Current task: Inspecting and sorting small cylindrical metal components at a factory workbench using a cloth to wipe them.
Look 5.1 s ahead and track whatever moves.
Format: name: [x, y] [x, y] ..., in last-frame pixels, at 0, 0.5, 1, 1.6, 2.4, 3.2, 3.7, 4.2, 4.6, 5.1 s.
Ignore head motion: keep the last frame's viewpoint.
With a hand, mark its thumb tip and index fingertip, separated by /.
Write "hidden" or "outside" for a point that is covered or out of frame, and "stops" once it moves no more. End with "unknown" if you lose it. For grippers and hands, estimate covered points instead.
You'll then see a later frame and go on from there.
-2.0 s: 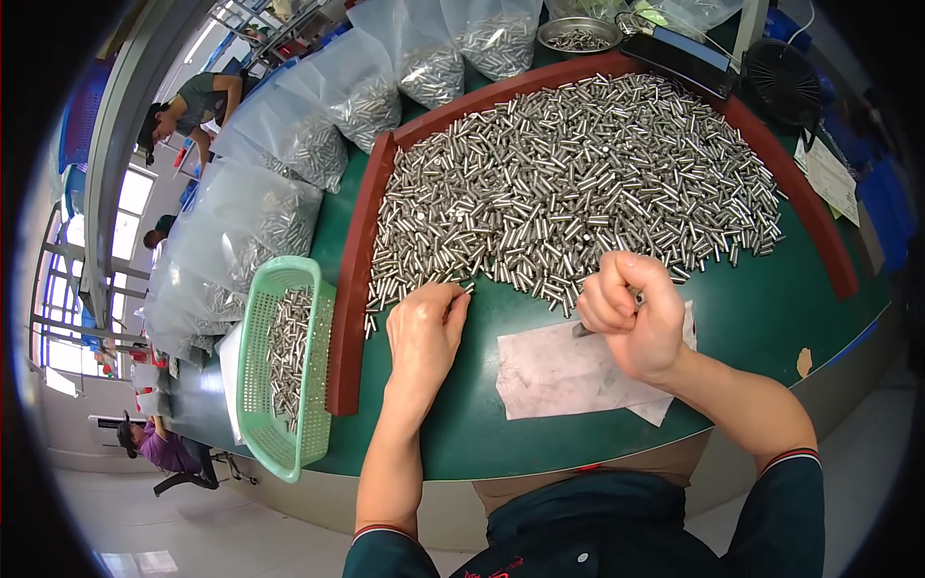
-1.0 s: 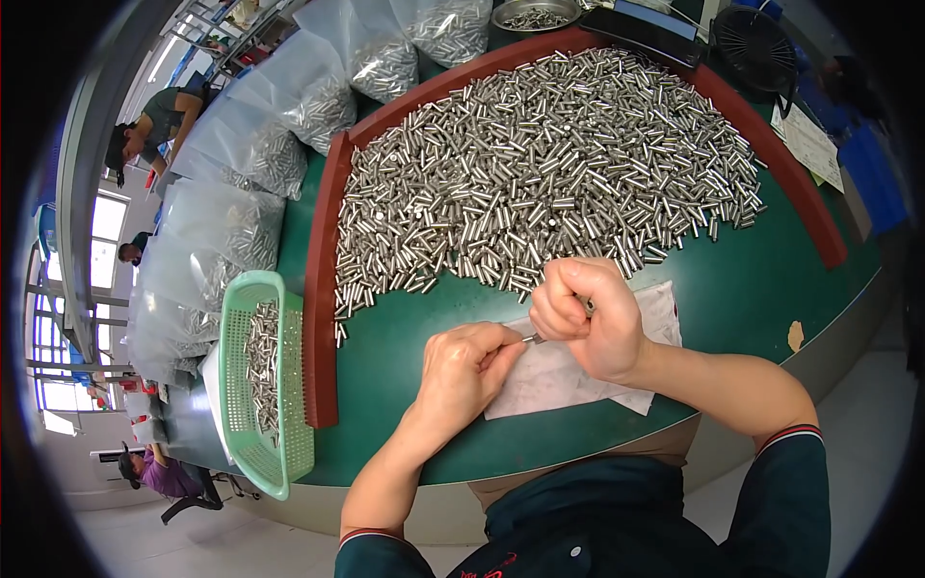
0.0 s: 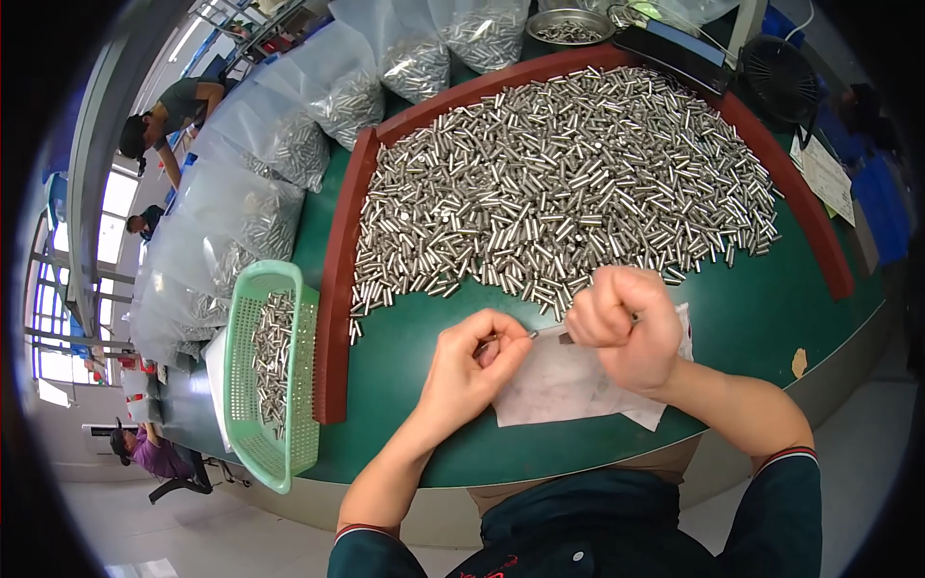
slim metal hand tool: [567, 338] [569, 335] [571, 337] [577, 337] [573, 354] [580, 336] [578, 334] [581, 341] [584, 347] hidden
small steel pin: [530, 334] [489, 310] hidden hidden hidden hidden hidden hidden hidden hidden
small steel pin: hidden hidden hidden [513, 330] [550, 355] [498, 320] [486, 305] hidden hidden hidden
left hand: [525, 344]/[514, 344] [478, 309]/[497, 298] [401, 274]/[411, 310] [494, 340]/[491, 336] [533, 365]/[528, 366] [487, 329]/[481, 330] [479, 309]/[495, 296] [430, 276]/[435, 304] [469, 287]/[451, 293] [454, 280]/[457, 283]
right hand: [610, 275]/[628, 327] [617, 255]/[631, 311] [620, 256]/[633, 311] [620, 257]/[633, 315] [584, 288]/[606, 339] [626, 255]/[635, 313] [623, 254]/[634, 307] unknown

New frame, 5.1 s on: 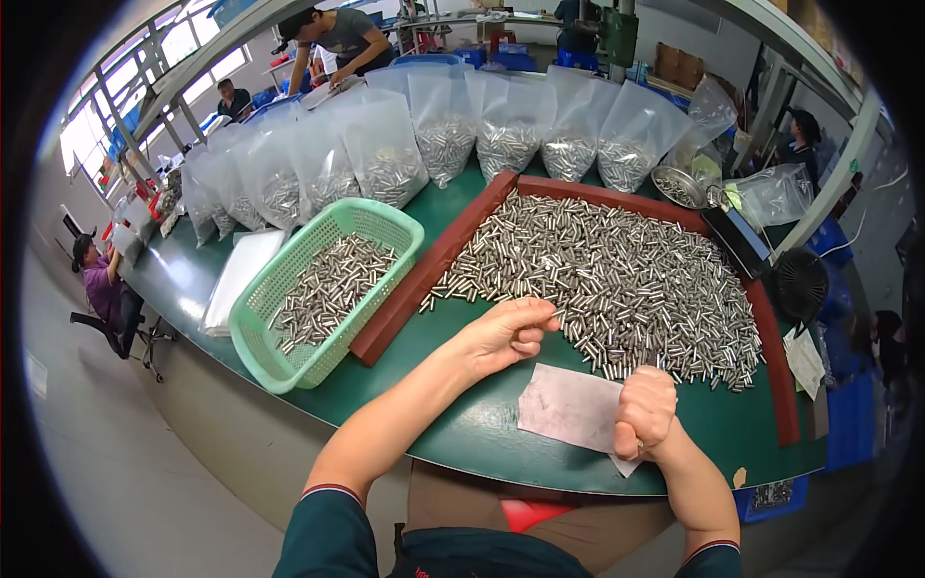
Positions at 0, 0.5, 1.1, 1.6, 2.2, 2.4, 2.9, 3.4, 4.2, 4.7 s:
slim metal hand tool: hidden hidden hidden hidden [635, 407] [643, 401] [636, 421] [627, 435] hidden hidden
small steel pin: [556, 312] [560, 311] hidden hidden [543, 315] [543, 314] [541, 325] hidden hidden hidden
left hand: [546, 308]/[543, 311] [548, 312]/[550, 304] [533, 310]/[537, 310] [526, 311]/[522, 310] [533, 308]/[544, 311] [534, 305]/[548, 312] [537, 313]/[545, 324] [505, 274]/[513, 306] [500, 303]/[500, 294] [533, 326]/[530, 325]
right hand: [612, 420]/[631, 423] [611, 409]/[631, 411] [602, 398]/[619, 401] [590, 394]/[613, 402] [618, 380]/[637, 387] [628, 376]/[644, 384] [616, 398]/[640, 401] [599, 410]/[626, 414] unknown

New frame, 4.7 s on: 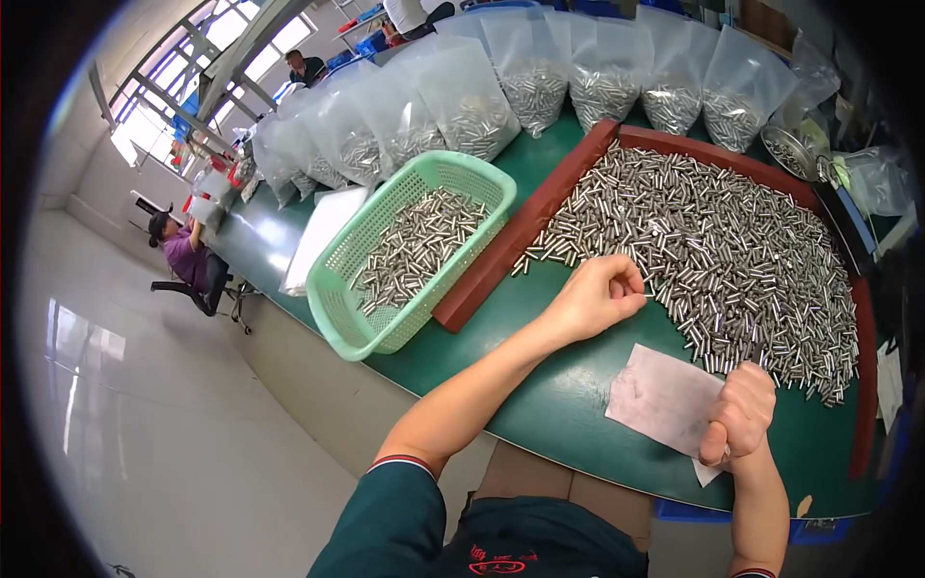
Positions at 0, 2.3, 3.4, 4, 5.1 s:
small steel pin: hidden [668, 376] [669, 377] [670, 378] [658, 332]
left hand: [634, 301]/[631, 299] [656, 377]/[660, 369] [657, 375]/[661, 369] [658, 375]/[662, 369] [656, 330]/[658, 329]

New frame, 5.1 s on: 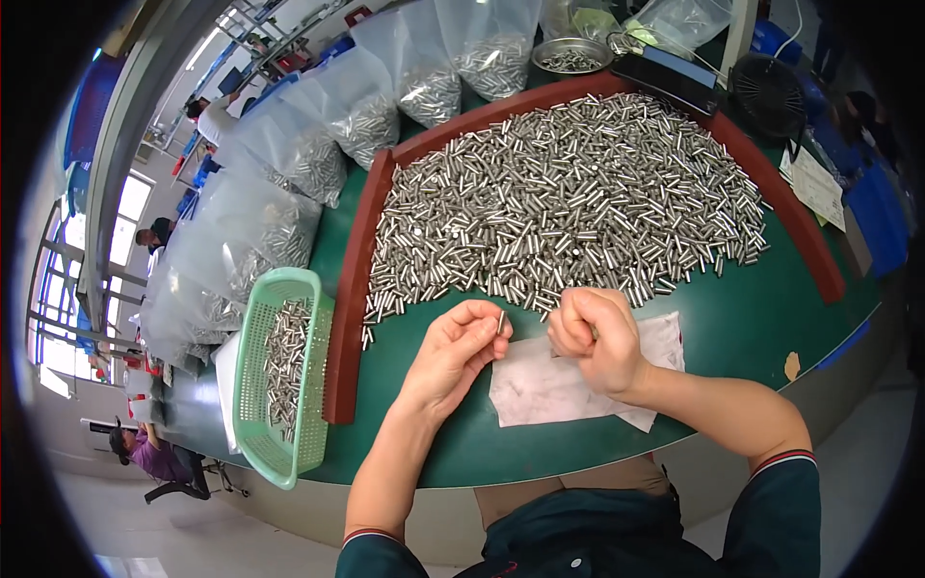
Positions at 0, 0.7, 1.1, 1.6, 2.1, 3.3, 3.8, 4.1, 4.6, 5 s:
small steel pin: hidden hidden hidden [540, 355] hidden [501, 319] hidden hidden hidden hidden
small steel pin: hidden hidden hidden hidden hidden hidden hidden hidden [459, 315] [480, 327]
left hand: [494, 323]/[500, 319] [473, 283]/[463, 282] [476, 299]/[467, 302] [528, 362]/[523, 358] unknown
right hand: [572, 296]/[587, 340] [572, 299]/[592, 340] [572, 298]/[589, 342] [579, 287]/[595, 335] [575, 295]/[591, 342] [566, 305]/[583, 348] [565, 308]/[582, 350] [562, 310]/[584, 351] [556, 312]/[574, 350] [554, 313]/[572, 355]

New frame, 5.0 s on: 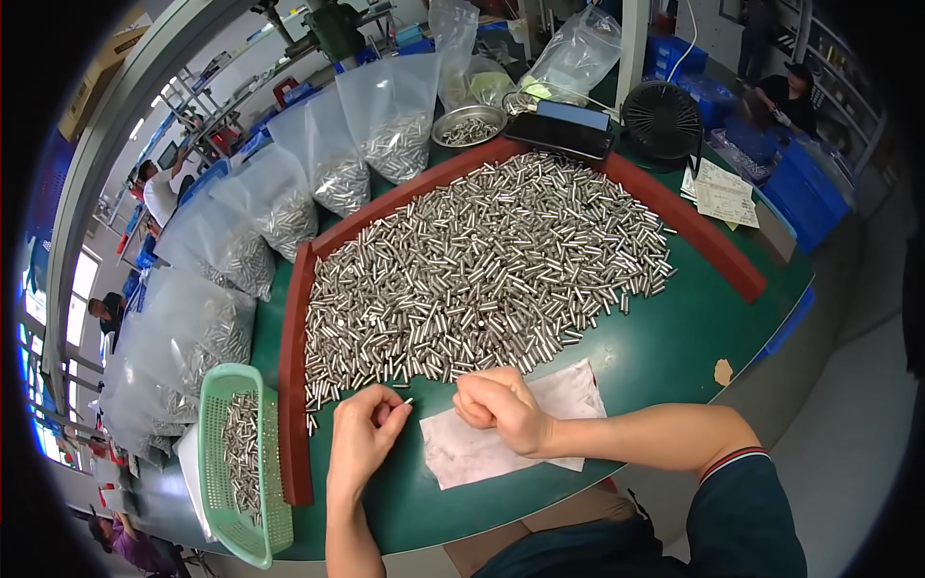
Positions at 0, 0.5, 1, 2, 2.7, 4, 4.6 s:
small steel pin: [408, 402] [468, 419] [469, 419] hidden [427, 400] hidden hidden
left hand: [399, 412]/[390, 411] [458, 428]/[451, 428] [461, 429]/[454, 429] [458, 425]/[452, 426] [416, 399]/[429, 390] [384, 393]/[377, 394] [427, 417]/[423, 417]
right hand: [462, 383]/[487, 416] [485, 353]/[509, 393] [480, 359]/[503, 396] [456, 399]/[477, 418] [473, 373]/[500, 405] [463, 376]/[491, 407] [462, 375]/[488, 408]

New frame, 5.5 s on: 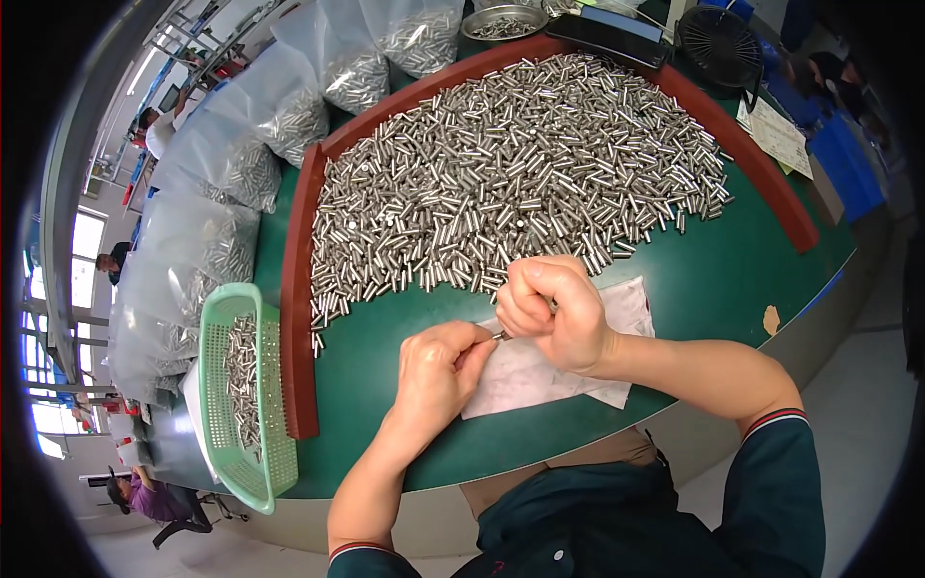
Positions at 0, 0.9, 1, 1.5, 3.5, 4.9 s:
small steel pin: [496, 337] [468, 316] [455, 317] [437, 301] hidden hidden
small steel pin: hidden hidden hidden hidden [493, 338] [452, 311]
left hand: [485, 346]/[480, 345] [464, 326]/[461, 330] [447, 319]/[454, 320] [426, 297]/[453, 299] [484, 348]/[477, 344] [445, 318]/[445, 322]
right hand: [521, 267]/[546, 316] [507, 294]/[534, 336] [509, 293]/[536, 333] unknown

